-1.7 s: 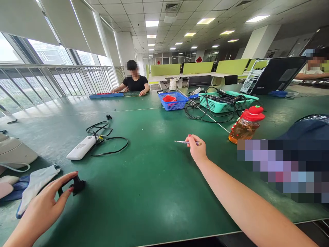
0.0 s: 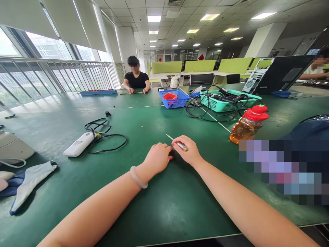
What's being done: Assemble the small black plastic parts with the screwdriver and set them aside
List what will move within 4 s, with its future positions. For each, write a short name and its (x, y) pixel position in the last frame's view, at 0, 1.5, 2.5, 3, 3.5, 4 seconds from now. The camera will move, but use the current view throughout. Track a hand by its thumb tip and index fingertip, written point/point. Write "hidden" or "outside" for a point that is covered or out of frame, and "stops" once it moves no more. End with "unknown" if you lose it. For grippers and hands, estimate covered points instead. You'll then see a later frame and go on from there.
small screwdriver: (177, 142) (181, 152) (185, 144) (187, 145) (184, 146) (181, 151)
left hand: (172, 157)/(173, 153) (170, 153)/(171, 147) (170, 154)/(168, 143) (170, 154)/(170, 146) (170, 154)/(171, 145) (171, 155)/(173, 146)
right hand: (173, 143)/(173, 145) (177, 148)/(179, 157) (187, 137)/(182, 148) (186, 135)/(184, 148) (180, 136)/(182, 150) (175, 144)/(177, 156)

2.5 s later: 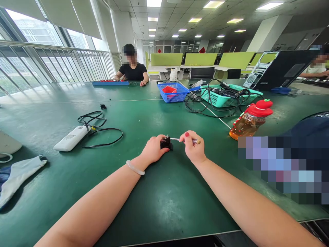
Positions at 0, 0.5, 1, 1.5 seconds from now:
small screwdriver: (184, 140) (186, 140) (183, 141) (180, 146)
right hand: (187, 132)/(181, 144) (186, 130)/(183, 144) (180, 131)/(180, 146) (175, 140)/(176, 152)

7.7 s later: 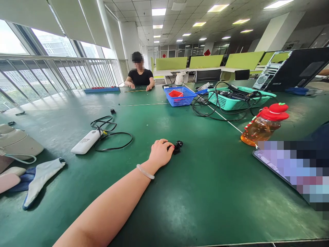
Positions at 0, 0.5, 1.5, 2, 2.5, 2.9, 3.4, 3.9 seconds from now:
small screwdriver: hidden (215, 122) (202, 138) (197, 141) (195, 142) stops
black plastic housing: (176, 149) (175, 148) (175, 154) (106, 173) (84, 176) (86, 176) (86, 179) hidden
left hand: (173, 146)/(174, 146) (171, 145)/(173, 146) (177, 156)/(178, 151) (113, 171)/(113, 165) unknown

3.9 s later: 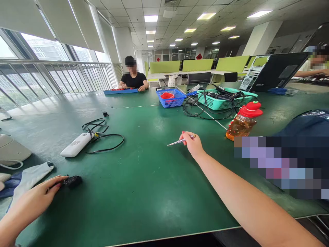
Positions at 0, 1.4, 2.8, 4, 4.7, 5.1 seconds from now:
small screwdriver: (181, 141) (178, 135) (168, 159) stops
black plastic housing: hidden (128, 162) (158, 147) stops
right hand: (182, 132)/(181, 142) (175, 136)/(173, 138) (162, 159)/(166, 164) (166, 159)/(165, 161) stops

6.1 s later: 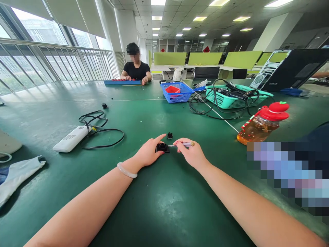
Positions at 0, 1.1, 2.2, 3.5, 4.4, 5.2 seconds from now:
small screwdriver: (181, 145) (183, 148) (183, 137) (189, 136) (186, 140) (186, 140)
black plastic housing: (162, 148) (161, 148) (164, 149) (171, 161) (62, 172) (64, 174)
left hand: (163, 152)/(166, 135) (165, 153)/(168, 136) (154, 143)/(158, 141) (179, 168)/(178, 160) (74, 178)/(80, 165) (51, 165)/(60, 153)
right hand: (178, 141)/(175, 147) (180, 142)/(177, 151) (180, 138)/(177, 137) (192, 131)/(186, 136) (188, 134)/(181, 140) (187, 135)/(181, 141)

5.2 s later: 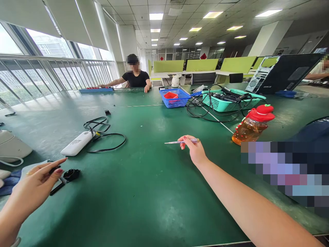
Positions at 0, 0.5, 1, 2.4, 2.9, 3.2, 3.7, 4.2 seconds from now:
left hand: (60, 167)/(68, 156) (71, 169)/(77, 166) (70, 171)/(80, 164) (73, 176)/(81, 169) (73, 176)/(78, 170) (70, 177)/(77, 169) (71, 176)/(77, 168) (69, 173)/(74, 165)

